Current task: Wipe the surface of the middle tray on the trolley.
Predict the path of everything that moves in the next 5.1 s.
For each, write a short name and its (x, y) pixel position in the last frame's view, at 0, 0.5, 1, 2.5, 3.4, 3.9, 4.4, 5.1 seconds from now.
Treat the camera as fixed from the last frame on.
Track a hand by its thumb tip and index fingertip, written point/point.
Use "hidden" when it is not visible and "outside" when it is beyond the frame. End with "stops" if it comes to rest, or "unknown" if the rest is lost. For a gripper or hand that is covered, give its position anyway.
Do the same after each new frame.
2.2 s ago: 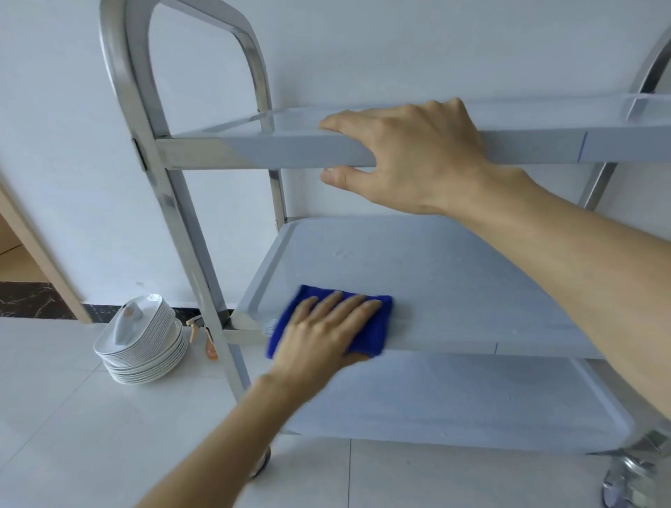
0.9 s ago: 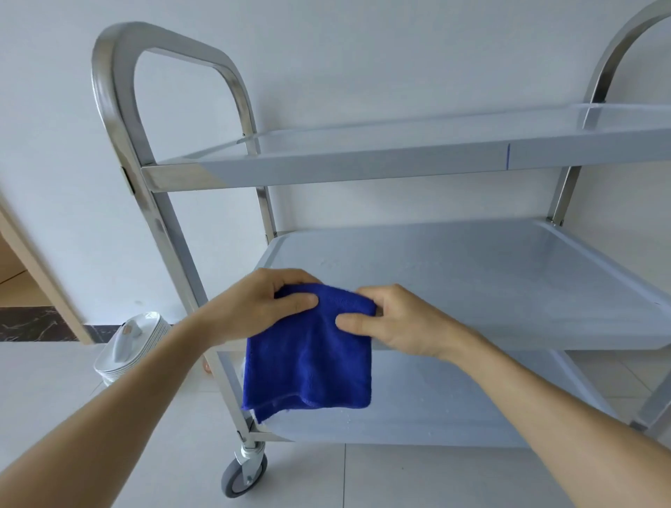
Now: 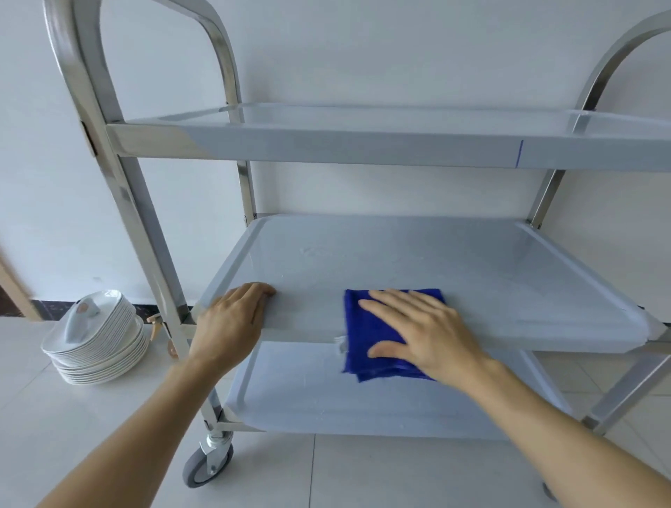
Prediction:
blue cleaning cloth: (392, 333) (349, 321) (467, 325) (494, 329) (541, 288) (576, 302) (473, 271) (454, 249)
left hand: (261, 293)/(272, 292) (256, 296)/(268, 293) (322, 297)/(334, 285) (377, 304)/(379, 295) (429, 293)/(428, 286) (427, 291)/(430, 283) (429, 291)/(426, 286) (428, 283)/(414, 265)
right hand: (370, 351)/(370, 308) (315, 355)/(319, 293) (441, 360)/(436, 299) (459, 314)/(458, 286) (513, 258)/(514, 257) (542, 284)/(527, 264) (442, 261)/(443, 247) (428, 245)/(428, 230)

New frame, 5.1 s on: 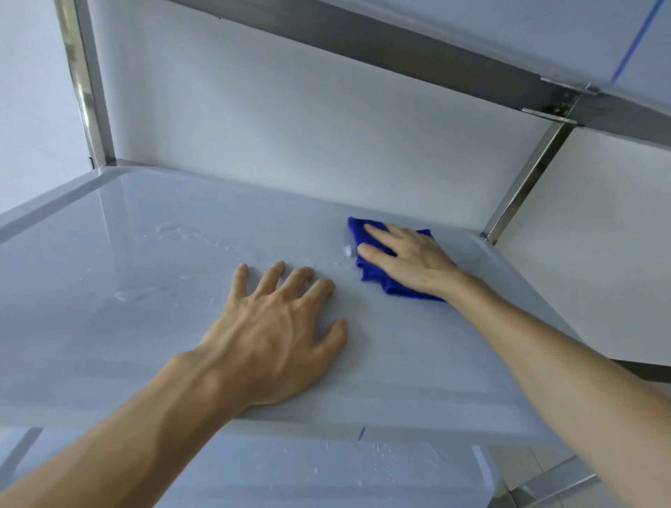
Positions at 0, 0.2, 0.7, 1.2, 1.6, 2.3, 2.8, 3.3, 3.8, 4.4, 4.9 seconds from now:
blue cleaning cloth: (396, 259) (435, 280) (387, 234) (446, 280) (355, 222) (336, 224) (357, 261) (318, 337) (297, 308) (288, 337) outside
left hand: (347, 318)/(334, 278) (345, 318)/(331, 277) (343, 320)/(327, 279) (241, 269)/(237, 234) (213, 264)/(210, 244) (204, 263)/(207, 247) (201, 261)/(209, 248) (180, 262)/(195, 237) (179, 254)/(192, 224) (397, 360)/(393, 318) (83, 313)/(77, 261)
right hand: (362, 248)/(367, 227) (411, 263)/(400, 242) (352, 218)/(364, 208) (417, 257)/(411, 243) (327, 198)/(339, 208) (298, 211)/(311, 200) (326, 247)/(322, 226) (282, 343)/(256, 289) (230, 294)/(247, 249) (408, 303)/(382, 285) (410, 306)/(384, 292)

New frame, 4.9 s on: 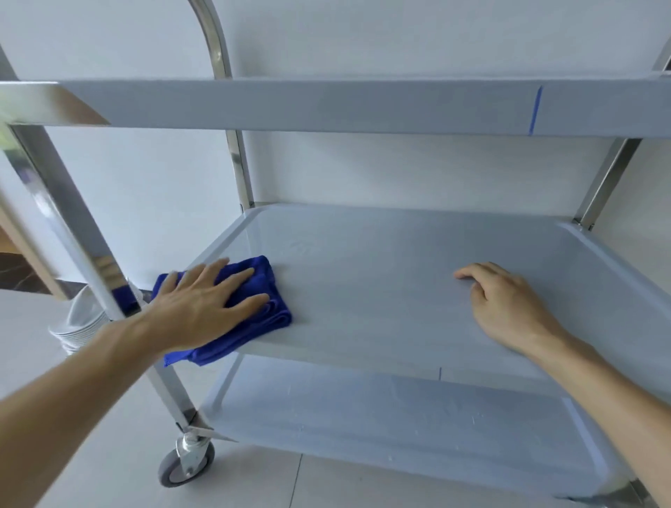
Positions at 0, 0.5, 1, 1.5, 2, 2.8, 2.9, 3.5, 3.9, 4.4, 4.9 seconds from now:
blue cleaning cloth: (222, 311) (210, 276) (298, 259) (285, 273) (279, 250) (250, 223) (255, 221) (271, 226) (272, 228) (236, 302) (193, 334)
left hand: (265, 294)/(252, 269) (268, 264)/(242, 235) (334, 244)/(339, 235) (320, 274)/(336, 250) (315, 243)/(318, 227) (275, 211)/(266, 203) (278, 209)/(267, 205) (298, 223)/(304, 214) (305, 225)/(305, 215) (255, 307)/(280, 277) (240, 355)/(236, 298)
right hand: (482, 288)/(458, 279) (378, 264)/(378, 252) (385, 265)/(379, 257) (376, 268)/(376, 254) (361, 267)/(370, 247) (357, 269)/(368, 245) (357, 267)/(368, 243) (357, 265)/(368, 244) (358, 266)/(369, 246) (360, 267)/(367, 250) (351, 268)/(346, 256)

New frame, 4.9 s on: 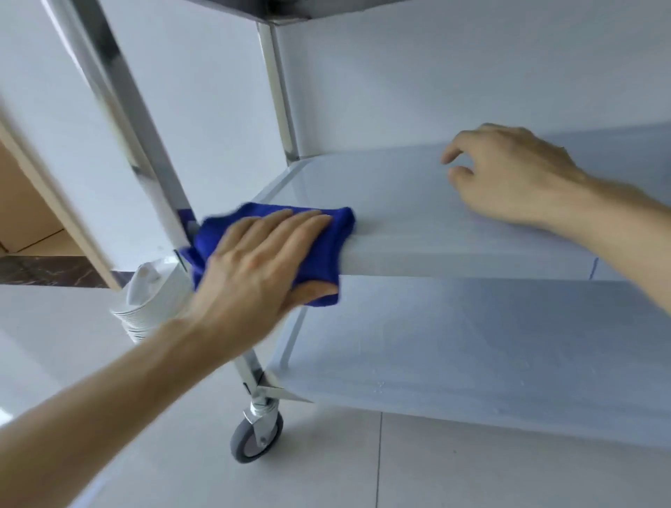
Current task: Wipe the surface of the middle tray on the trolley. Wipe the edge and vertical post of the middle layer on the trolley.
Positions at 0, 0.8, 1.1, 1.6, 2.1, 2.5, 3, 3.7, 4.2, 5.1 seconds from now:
blue cleaning cloth: (275, 255) (341, 254) (461, 257) (511, 243) outside outside hidden outside outside outside
left hand: (332, 276)/(319, 213) (250, 192)/(282, 175) (323, 208)/(331, 209) (396, 193)/(404, 191) (497, 213)/(492, 205) outside outside outside outside outside
right hand: (454, 167)/(440, 161) (293, 261)/(311, 225) (429, 291)/(427, 222) (455, 282)/(461, 210) outside outside unknown

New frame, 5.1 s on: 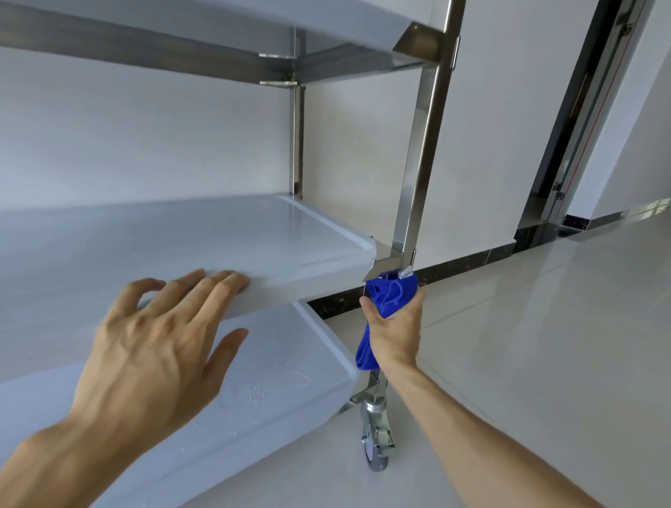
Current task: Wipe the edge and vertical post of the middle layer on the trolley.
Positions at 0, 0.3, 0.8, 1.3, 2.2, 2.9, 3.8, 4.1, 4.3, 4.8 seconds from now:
blue cleaning cloth: (386, 314) (379, 370) (380, 363) (388, 392) outside hidden hidden hidden hidden hidden
left hand: (233, 324)/(226, 280) (231, 324)/(227, 279) (225, 327)/(224, 281) (224, 382)/(251, 369) outside/(50, 452) unknown
right hand: (363, 298)/(397, 288) (359, 350)/(385, 345) (361, 347)/(387, 335) (367, 386)/(377, 373) (130, 374)/(135, 422) outside outside outside outside outside

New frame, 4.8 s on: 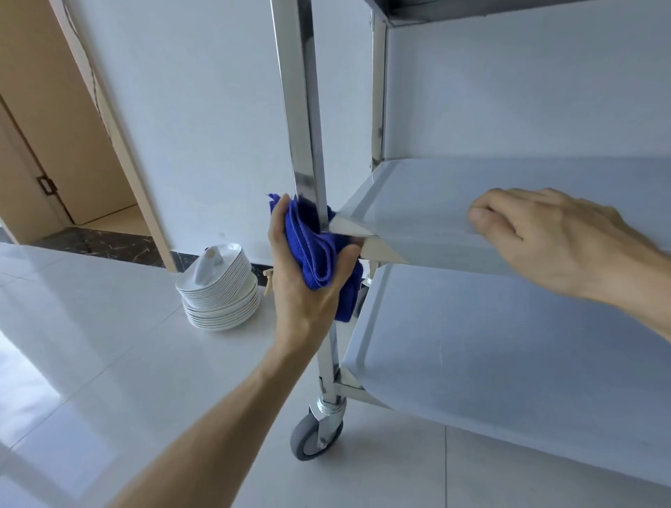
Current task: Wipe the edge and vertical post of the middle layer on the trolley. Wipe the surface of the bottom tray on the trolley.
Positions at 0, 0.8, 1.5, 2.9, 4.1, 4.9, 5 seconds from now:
blue cleaning cloth: (318, 257) (324, 290) (341, 441) (421, 344) (368, 362) (434, 382) (406, 376)
left hand: (350, 248)/(288, 201) (355, 278)/(303, 245) (359, 415)/(341, 380) (377, 323)/(379, 338) (340, 297)/(331, 291) (341, 302)/(324, 309) (339, 314)/(323, 314)
right hand: (482, 206)/(480, 222) (482, 206)/(480, 221) (539, 286)/(518, 287) (404, 333)/(408, 311) (345, 398)/(348, 341) (419, 419)/(410, 355) (390, 409)/(383, 350)

